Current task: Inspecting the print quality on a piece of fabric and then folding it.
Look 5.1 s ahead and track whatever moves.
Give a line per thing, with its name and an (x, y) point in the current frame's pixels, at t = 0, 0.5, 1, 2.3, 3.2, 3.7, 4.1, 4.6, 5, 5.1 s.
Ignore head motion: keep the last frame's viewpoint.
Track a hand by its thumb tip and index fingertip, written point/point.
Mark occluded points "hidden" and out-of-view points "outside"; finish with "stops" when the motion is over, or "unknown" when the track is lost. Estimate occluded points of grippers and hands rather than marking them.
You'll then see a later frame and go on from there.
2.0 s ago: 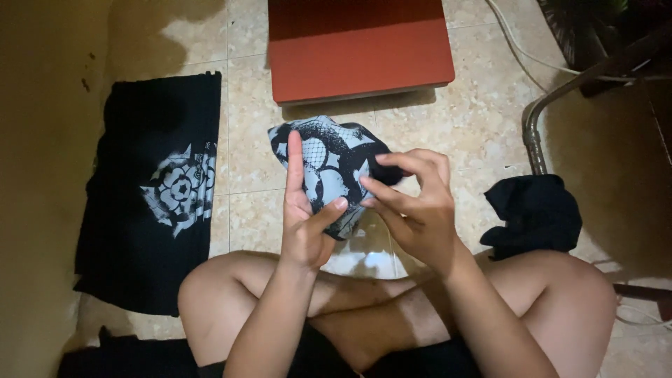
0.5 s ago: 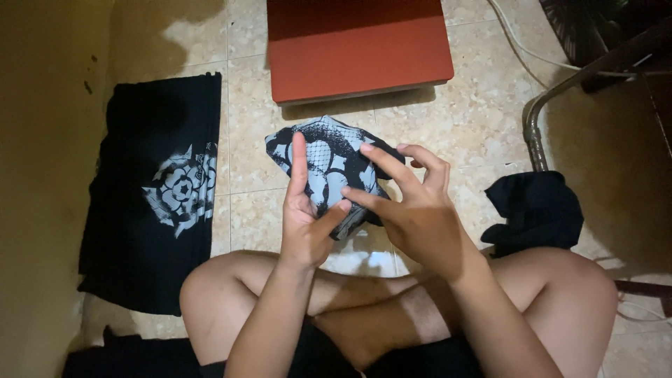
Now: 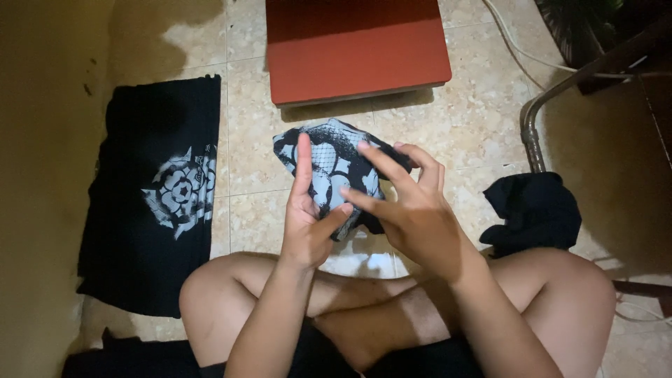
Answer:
black fabric with pale floral print: (340, 173) (340, 177) (350, 183) (358, 186) (344, 193) (364, 189) (373, 197) stops
left hand: (353, 202)/(305, 136) (354, 200)/(313, 136) (362, 206)/(324, 145) (367, 203)/(334, 140) (338, 185)/(305, 133) (335, 172)/(318, 134) (363, 190)/(357, 156) (352, 187)/(357, 160) stops
right hand: (389, 193)/(341, 194) (369, 204)/(360, 205) (375, 173)/(372, 147) (357, 180)/(378, 148) (355, 202)/(358, 169) (389, 165)/(387, 166) (394, 160)/(386, 181) (387, 170)/(377, 175) (391, 165)/(372, 184) (396, 162)/(374, 185)

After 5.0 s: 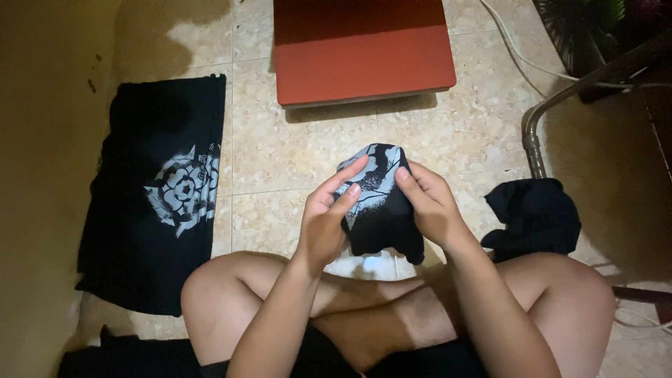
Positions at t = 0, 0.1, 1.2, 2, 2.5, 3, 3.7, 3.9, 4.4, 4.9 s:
black fabric with pale floral print: (379, 198) (379, 198) (378, 200) (376, 187) (363, 173) (364, 172) (373, 194) (371, 195) (366, 188) (370, 188)
left hand: (364, 188)/(370, 159) (361, 186)/(368, 158) (362, 186)/(369, 159) (357, 187)/(360, 150) (345, 187)/(347, 149) (341, 186)/(343, 147) (358, 211)/(366, 166) (358, 205)/(367, 161) (350, 191)/(355, 150) (346, 188)/(356, 149)
right hand: (401, 167)/(381, 185) (405, 164)/(383, 187) (402, 165)/(389, 186) (394, 169)/(417, 132) (366, 195)/(367, 155) (360, 200)/(348, 169) (371, 192)/(383, 159) (391, 177)/(386, 154) (378, 177)/(380, 147) (415, 162)/(406, 140)

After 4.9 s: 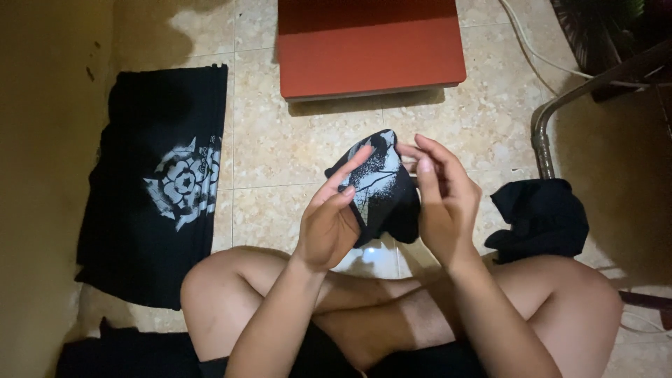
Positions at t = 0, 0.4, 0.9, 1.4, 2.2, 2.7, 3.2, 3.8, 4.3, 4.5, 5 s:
black fabric with pale floral print: (378, 187) (361, 181) (360, 177) (360, 175) (357, 176) (356, 174) (353, 174) (343, 172) (341, 170) (326, 162) (335, 163)
left hand: (353, 186)/(364, 145) (335, 182)/(347, 140) (332, 177)/(343, 134) (334, 178)/(346, 137) (341, 178)/(349, 138) (337, 177)/(344, 137) (333, 174)/(341, 135) (322, 169)/(330, 131) (319, 174)/(320, 134) (296, 167)/(296, 127) (309, 172)/(312, 126)
right hand: (426, 161)/(417, 138) (378, 194)/(366, 173) (380, 194)/(350, 200) (387, 197)/(347, 183) (398, 204)/(358, 167) (388, 205)/(340, 206) (387, 214)/(355, 163) (363, 219)/(336, 199) (343, 192)/(345, 160) (342, 205)/(347, 167) (354, 202)/(374, 146)

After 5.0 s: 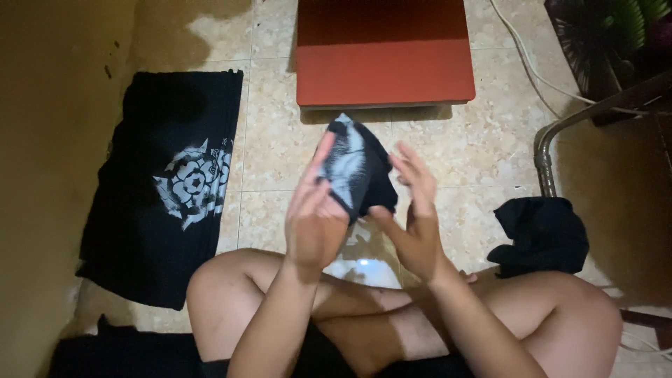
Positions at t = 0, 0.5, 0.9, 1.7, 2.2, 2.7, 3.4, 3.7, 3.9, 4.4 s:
black fabric with pale floral print: (354, 170) (366, 180) (394, 220) (404, 224) (414, 237) (405, 233) (406, 236) (420, 241) (411, 237) (357, 185)
left hand: (329, 177)/(333, 134) (373, 201)/(380, 158) (383, 205)/(378, 206) (390, 206)/(401, 180) (406, 227)/(407, 197) (401, 212)/(416, 203) (390, 220)/(406, 218) (418, 249)/(426, 225) (419, 223)/(420, 228) (330, 171)/(349, 169)
right hand: (370, 208)/(392, 156) (408, 183)/(403, 177) (421, 186)/(411, 187) (441, 170)/(428, 174) (427, 183)/(421, 179) (418, 187)/(416, 175) (426, 207)/(423, 195) (453, 200)/(448, 194) (431, 172)/(432, 161) (364, 204)/(357, 175)

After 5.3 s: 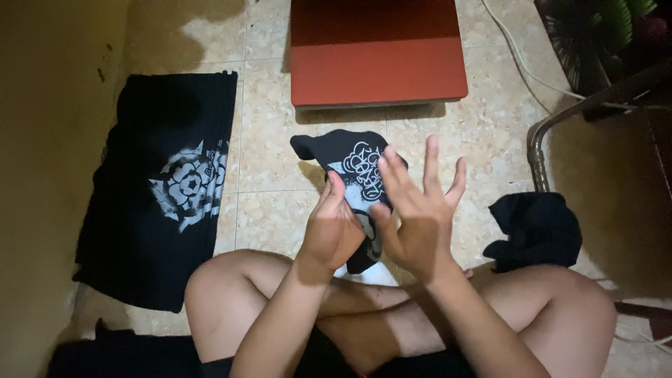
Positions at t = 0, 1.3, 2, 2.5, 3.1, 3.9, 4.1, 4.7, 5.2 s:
black fabric with pale floral print: (358, 187) (364, 187) (371, 191) (377, 194) (374, 191) (370, 191) (375, 194) (389, 202) (386, 202)
left hand: (333, 170)/(358, 147) (343, 175)/(364, 153) (348, 173)/(377, 151) (348, 177)/(378, 156) (345, 175)/(375, 153) (339, 172)/(372, 149) (347, 176)/(377, 152) (363, 186)/(390, 170) (361, 188)/(388, 173)
right hand: (373, 207)/(380, 159) (379, 201)/(376, 155) (393, 178)/(405, 138) (380, 187)/(405, 141) (402, 175)/(435, 127) (380, 190)/(406, 144) (398, 179)/(435, 132) (389, 184)/(422, 136) (388, 185)/(423, 136)

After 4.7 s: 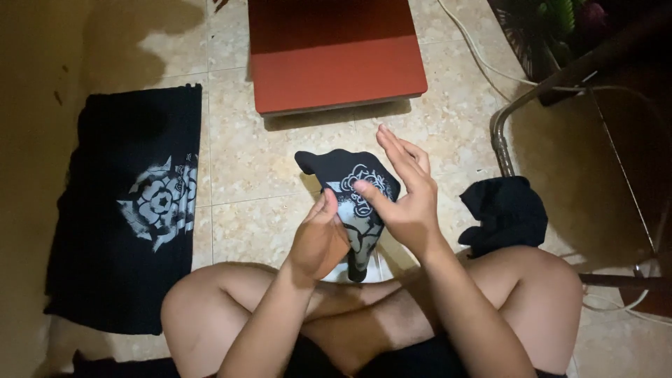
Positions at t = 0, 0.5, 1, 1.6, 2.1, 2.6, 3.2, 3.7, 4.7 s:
black fabric with pale floral print: (355, 202) (354, 202) (353, 202) (355, 203) (354, 205) (354, 205) (356, 207) (354, 207) (342, 189)
left hand: (328, 188)/(354, 170) (328, 190)/(353, 173) (332, 187)/(356, 171) (334, 189)/(357, 172) (333, 190)/(359, 176) (332, 191)/(359, 182) (336, 192)/(360, 186) (330, 187)/(360, 176) (312, 183)/(321, 174)
right hand: (352, 184)/(379, 134) (351, 185)/(380, 134) (361, 176)/(393, 130) (358, 182)/(389, 134) (350, 189)/(379, 143) (344, 193)/(365, 151) (344, 190)/(365, 150) (366, 166)/(385, 138) (371, 167)/(371, 151)

